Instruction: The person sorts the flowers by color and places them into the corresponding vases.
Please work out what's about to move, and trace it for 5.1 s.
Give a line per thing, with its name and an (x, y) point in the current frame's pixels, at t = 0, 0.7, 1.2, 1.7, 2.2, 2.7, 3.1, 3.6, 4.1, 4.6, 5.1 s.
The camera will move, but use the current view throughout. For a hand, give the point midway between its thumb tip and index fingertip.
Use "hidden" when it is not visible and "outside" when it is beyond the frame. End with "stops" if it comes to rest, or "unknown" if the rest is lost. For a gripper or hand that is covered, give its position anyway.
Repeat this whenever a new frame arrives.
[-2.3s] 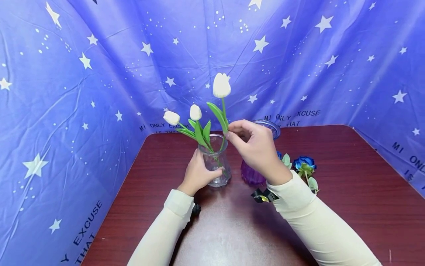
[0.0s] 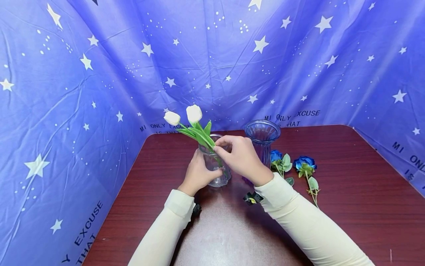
white tulip: (202, 132) (195, 140) (193, 143) (198, 146) stops
left hand: (221, 157) (221, 157) (220, 156) (218, 155) (216, 164) (230, 183) (246, 169) (260, 156) (267, 151) (265, 154) (266, 157)
right hand: (219, 148) (216, 150) (216, 151) (217, 148) (232, 156) (269, 157) (292, 157) (301, 159) (298, 165) (293, 174) (293, 180)

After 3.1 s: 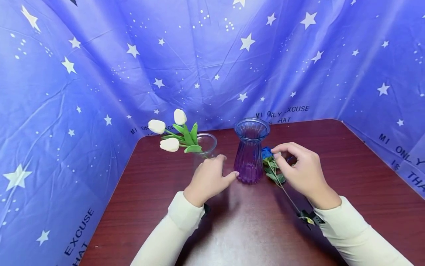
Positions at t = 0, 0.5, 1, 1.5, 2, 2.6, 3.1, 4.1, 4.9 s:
blue rose: (274, 170) (274, 170) (274, 170) (274, 170) (274, 170) (276, 171) (278, 169) (281, 162) (286, 156)
left hand: (237, 168) (250, 154) (257, 149) (256, 152) (256, 155) stops
right hand: (281, 154) (291, 155) (288, 161) (284, 171) (284, 176) (285, 177) (286, 173) (289, 167) (291, 159)

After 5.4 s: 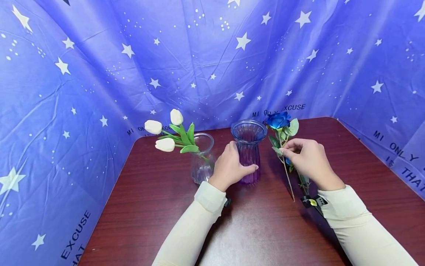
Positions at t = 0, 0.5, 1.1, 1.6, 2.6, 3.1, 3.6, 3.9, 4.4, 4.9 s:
blue rose: (282, 149) (283, 141) (283, 139) (285, 131) (296, 116) (305, 110) (315, 106) (320, 101) (346, 95) (353, 97)
right hand: (288, 150) (288, 145) (288, 144) (289, 137) (299, 123) (306, 119) (313, 115) (317, 111) (338, 103) (346, 100)

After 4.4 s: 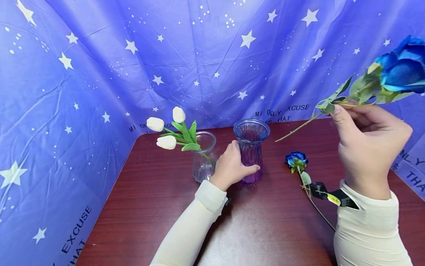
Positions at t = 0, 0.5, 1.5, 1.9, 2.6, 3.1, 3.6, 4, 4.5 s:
blue rose: (353, 96) (361, 98) (328, 101) (312, 105) (290, 111) (281, 115) (271, 121) (265, 125) (263, 126)
right hand: (345, 105) (353, 102) (320, 109) (307, 113) (287, 121) (280, 125) (274, 130) (270, 134) (270, 134)

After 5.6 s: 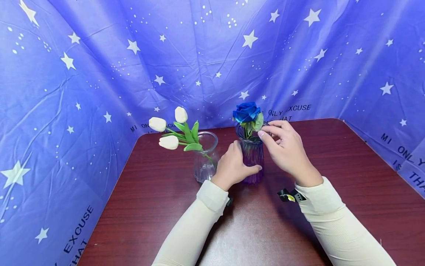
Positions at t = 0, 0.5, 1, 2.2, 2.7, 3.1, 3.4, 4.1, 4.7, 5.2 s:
right hand: (267, 131) (265, 130) (268, 129) (288, 130) (292, 140) (296, 146) (300, 151) (306, 164) (304, 168) (302, 167)

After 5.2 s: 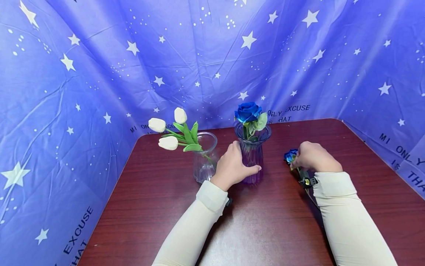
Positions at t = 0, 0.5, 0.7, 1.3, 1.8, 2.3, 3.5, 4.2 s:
blue rose: (301, 174) (300, 175) (300, 175) (300, 175) (300, 172) (298, 168) (301, 152) (301, 141)
right hand: (301, 167) (301, 169) (301, 170) (302, 170) (305, 166) (305, 160) (309, 142) (309, 134)

